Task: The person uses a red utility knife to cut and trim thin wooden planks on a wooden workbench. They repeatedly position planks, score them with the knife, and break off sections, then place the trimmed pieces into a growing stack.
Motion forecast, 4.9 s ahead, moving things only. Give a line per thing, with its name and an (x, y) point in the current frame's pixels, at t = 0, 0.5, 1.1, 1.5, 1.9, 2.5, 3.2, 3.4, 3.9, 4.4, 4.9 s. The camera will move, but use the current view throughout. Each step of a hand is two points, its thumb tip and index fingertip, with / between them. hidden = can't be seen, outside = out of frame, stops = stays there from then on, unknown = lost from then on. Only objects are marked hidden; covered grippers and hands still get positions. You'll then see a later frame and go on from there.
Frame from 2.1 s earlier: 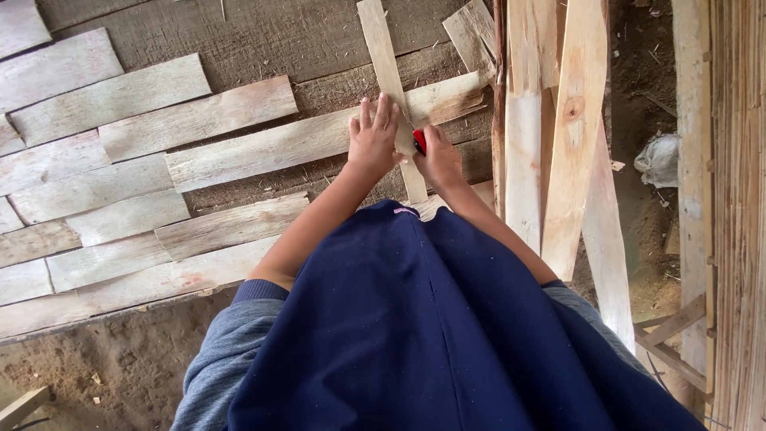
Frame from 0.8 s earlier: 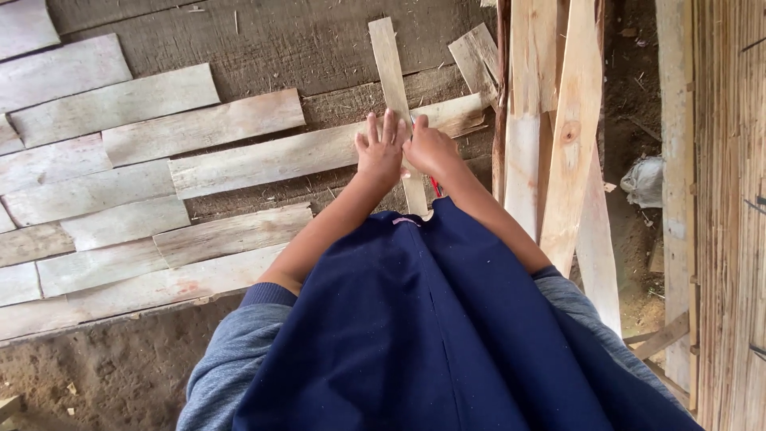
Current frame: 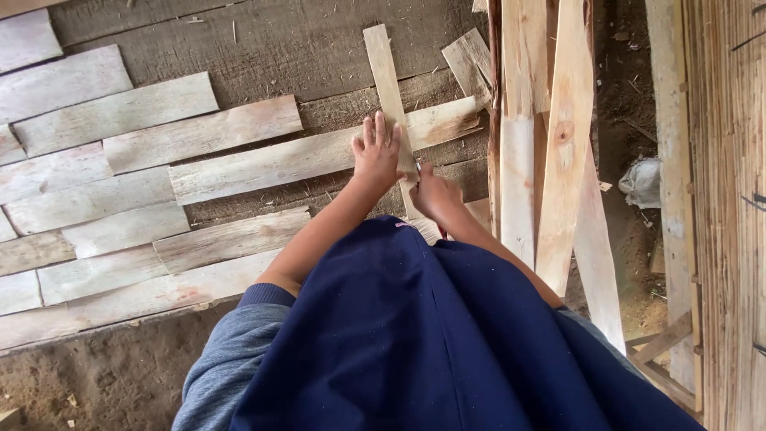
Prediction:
red utility knife: (433, 210) (418, 136) (417, 138) (415, 130) (429, 183) (437, 219) (431, 190) (431, 185) (430, 186) (429, 187) (437, 202)
right hand: (414, 185)/(425, 177) (408, 146)/(419, 134) (406, 148)/(418, 138) (403, 137)/(417, 132) (400, 137)/(413, 132) (409, 174)/(420, 169) (404, 136)/(415, 133) (404, 137)/(416, 133) (411, 173)/(422, 167) (403, 135)/(415, 132) (405, 160)/(417, 156)

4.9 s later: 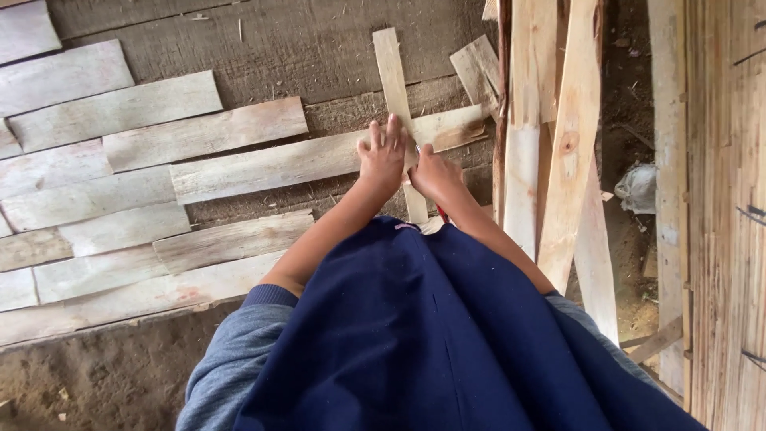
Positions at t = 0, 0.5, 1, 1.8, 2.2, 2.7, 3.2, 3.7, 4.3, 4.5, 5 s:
red utility knife: (440, 211) (460, 172) (458, 170) (437, 212) stops
narrow wooden guide strip: (400, 122) (397, 127) (421, 92) (405, 93) stops
long pale wooden plank: (303, 160) (302, 165) (302, 172) (273, 231) (266, 245) (255, 209) (310, 121) (267, 170) (300, 191) (298, 199) (301, 200)
left hand: (399, 182)/(400, 135) (398, 180)/(397, 132) (376, 168)/(385, 131) (372, 196)/(370, 134) (380, 176)/(387, 146) (377, 184)/(400, 161) (371, 172)/(363, 168) (308, 171)/(307, 155) (243, 203)/(230, 163) (240, 203)/(225, 173) (248, 203)/(232, 186)
right hand: (409, 168)/(421, 164) (440, 171)/(458, 165) (423, 177)/(433, 149) (459, 132)/(416, 134) (423, 162)/(434, 130) (421, 173)/(410, 165) (465, 148)/(458, 144) (456, 182)/(453, 171) (410, 177)/(396, 178) (378, 162)/(366, 158) (295, 162)/(311, 172)

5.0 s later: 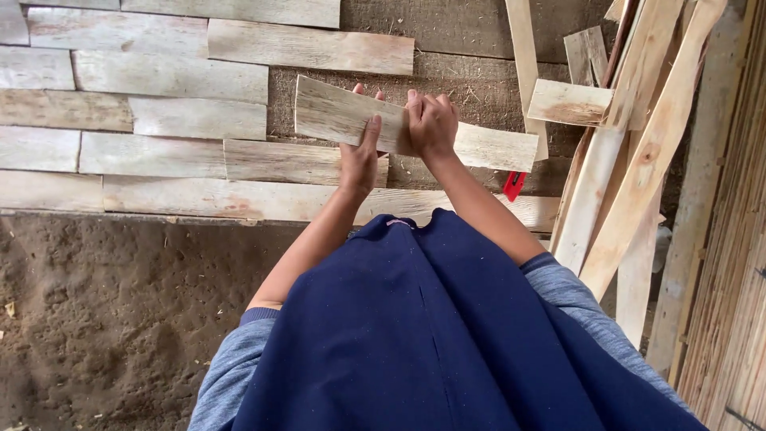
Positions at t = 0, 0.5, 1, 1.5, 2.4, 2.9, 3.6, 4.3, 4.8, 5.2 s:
long pale wooden plank: (409, 129) (416, 122) (401, 99) (378, 93) (402, 121) (401, 114) (401, 117) (403, 118) (421, 118) (419, 116)
left hand: (377, 107)/(360, 89) (387, 98)/(376, 78) (373, 89)/(361, 84) (378, 78)/(358, 73) (409, 116)/(396, 106) (368, 99)/(348, 75) (373, 92)/(356, 82) (374, 113)/(354, 94) (387, 115)/(373, 95) (385, 119)/(365, 105)
right hand: (409, 95)/(414, 112) (412, 86)/(405, 98) (456, 116)/(463, 106) (506, 154)/(508, 148) (432, 92)/(433, 101) (418, 84)/(422, 102) (391, 84)/(396, 92) (372, 78)/(372, 98) (415, 82)/(414, 95) (437, 81)/(442, 88)

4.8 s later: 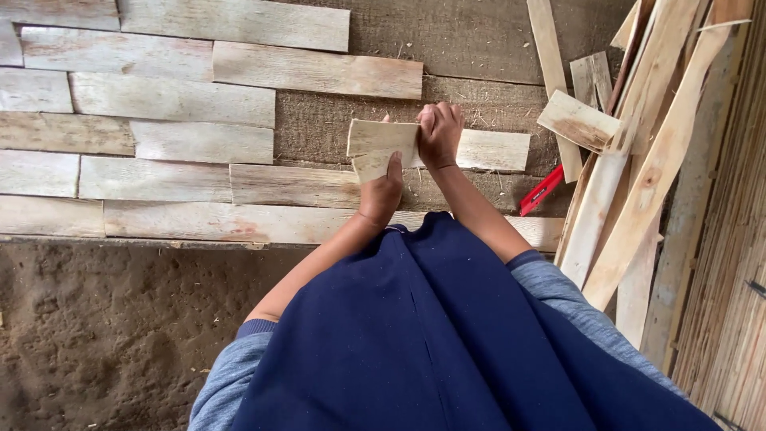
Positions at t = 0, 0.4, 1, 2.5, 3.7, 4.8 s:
long pale wooden plank: (433, 146) (429, 142) (425, 111) (403, 72) outside outside
left hand: (400, 146)/(386, 127) (397, 147)/(377, 133) (382, 116)/(347, 96) (361, 74)/(351, 68) outside outside
right hand: (426, 109)/(424, 120) (447, 106)/(452, 113) (451, 118)/(455, 118) (448, 116)/(465, 58) outside outside

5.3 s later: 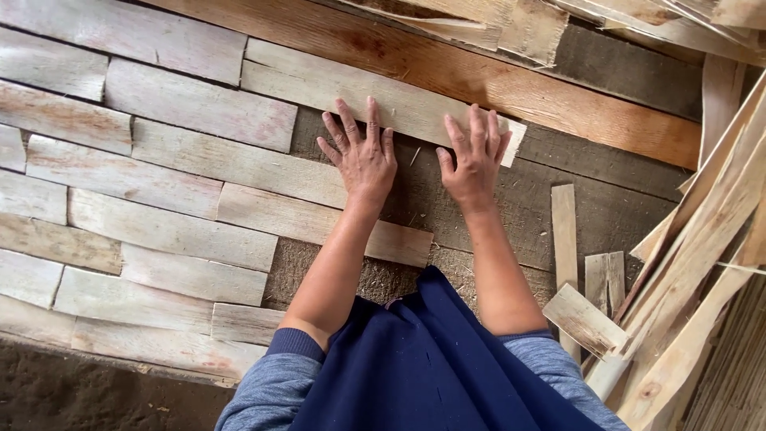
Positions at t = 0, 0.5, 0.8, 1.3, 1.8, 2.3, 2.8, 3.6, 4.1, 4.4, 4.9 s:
long pale wooden plank: (383, 101) (382, 99) (383, 98) (381, 96) (394, 100) (403, 116) (391, 105) (383, 104) stops
left hand: (390, 131)/(370, 99) (389, 129)/(371, 98) (390, 128)/(369, 97) (390, 128)/(365, 96) (375, 129)/(350, 93) (382, 141)/(364, 96) (381, 143)/(360, 91) stops
right hand: (438, 145)/(446, 115) (442, 140)/(445, 112) (435, 141)/(451, 108) (436, 139)/(452, 105) (469, 120)/(464, 110) (439, 161)/(455, 114) (428, 149)/(443, 97) (422, 145)/(435, 95) (423, 143)/(437, 97) (424, 142)/(438, 100) (431, 149)/(441, 120)

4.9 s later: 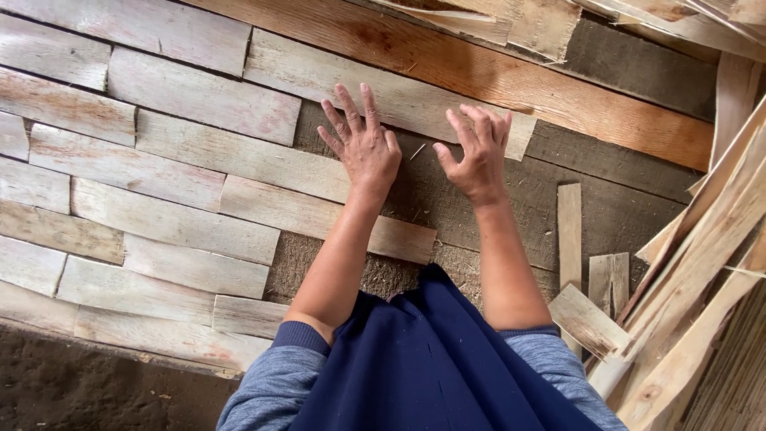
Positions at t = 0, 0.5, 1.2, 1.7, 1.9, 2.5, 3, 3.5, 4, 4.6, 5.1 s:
red utility knife: hidden (559, 400) (573, 418) (570, 411) (611, 418) (648, 405) (659, 376) (669, 375) outside outside outside
left hand: (383, 135)/(365, 86) (423, 276)/(429, 240) (490, 402)/(502, 383) (500, 401)/(504, 379) (506, 403)/(509, 383) (547, 407)/(565, 388) (549, 368)/(566, 347) (574, 352)/(587, 330) (721, 362)/(741, 337) outside (765, 305)/(761, 250)
right hand: (437, 144)/(449, 115) (431, 261)/(432, 254) (524, 384)/(545, 389) (543, 394)/(559, 383) (584, 394)/(604, 398) (610, 372)/(634, 387) (613, 357)/(636, 357) (626, 359)/(632, 353) outside outside outside

